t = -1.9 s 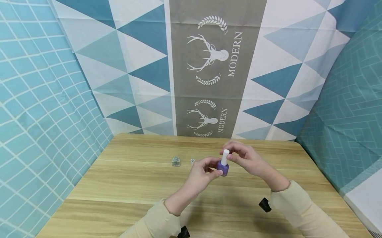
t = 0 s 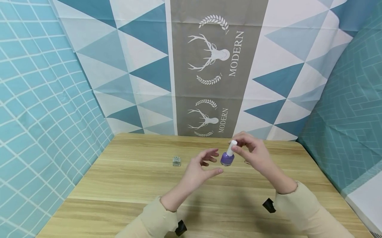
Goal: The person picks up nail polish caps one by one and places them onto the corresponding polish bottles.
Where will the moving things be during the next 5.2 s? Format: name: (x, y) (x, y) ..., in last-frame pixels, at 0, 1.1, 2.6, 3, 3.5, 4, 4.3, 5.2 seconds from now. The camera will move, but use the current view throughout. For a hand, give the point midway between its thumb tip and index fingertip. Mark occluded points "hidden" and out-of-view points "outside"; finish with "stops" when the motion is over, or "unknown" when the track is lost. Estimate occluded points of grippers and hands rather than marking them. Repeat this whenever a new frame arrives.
purple nail polish bottle: (227, 159) (249, 155) (257, 163) (256, 168) stops
white cap of purple polish: (232, 147) (254, 145) (260, 156) (260, 160) stops
left hand: (218, 160) (176, 147) (174, 160) (172, 163) stops
right hand: (229, 146) (251, 145) (258, 155) (258, 159) (258, 160) (258, 158) (257, 152) (223, 145)

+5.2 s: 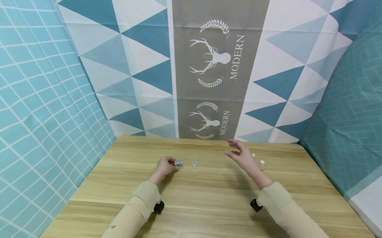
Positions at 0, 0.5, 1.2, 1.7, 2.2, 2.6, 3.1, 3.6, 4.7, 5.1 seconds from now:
silver-gray nail polish bottle: (179, 163) (179, 164) (179, 163) (179, 163) (179, 164) (179, 163) (179, 163) (179, 163) (180, 156) (182, 153)
white brush cap of silver-gray polish: (195, 164) (195, 164) (195, 164) (195, 164) (195, 164) (195, 163) (196, 163) (201, 162) (219, 151) (228, 146)
left hand: (174, 167) (174, 167) (174, 167) (174, 167) (174, 167) (174, 167) (175, 167) (175, 167) (176, 159) (177, 156)
right hand: (224, 147) (211, 150) (199, 158) (195, 162) (191, 164) (190, 165) (191, 166) (197, 165) (215, 154) (224, 149)

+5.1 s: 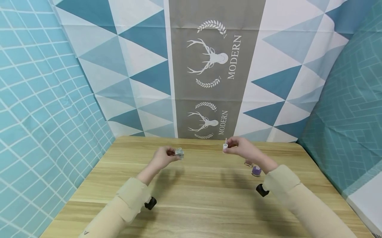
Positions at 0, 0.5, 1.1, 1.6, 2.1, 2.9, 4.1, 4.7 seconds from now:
silver-gray nail polish bottle: (180, 153) (185, 152) (195, 155) (204, 162) (212, 168) (215, 173) stops
white brush cap of silver-gray polish: (225, 147) (235, 143) (242, 140) (242, 143) (237, 149) (232, 160) (232, 162) (230, 164)
left hand: (174, 157) (180, 155) (190, 158) (200, 165) (208, 172) (211, 176) stops
right hand: (222, 150) (231, 146) (238, 143) (239, 146) (234, 153) (228, 162) (228, 165) (226, 167)

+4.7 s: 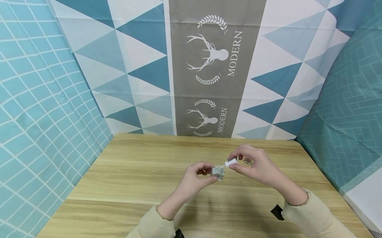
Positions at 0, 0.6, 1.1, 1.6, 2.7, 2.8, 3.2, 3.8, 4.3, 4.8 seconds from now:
white brush cap of silver-gray polish: (231, 163) (228, 164) (225, 164) (224, 163) (222, 160) stops
right hand: (227, 165) (223, 165) (221, 165) (219, 165) (216, 160) (216, 158) (218, 159) stops

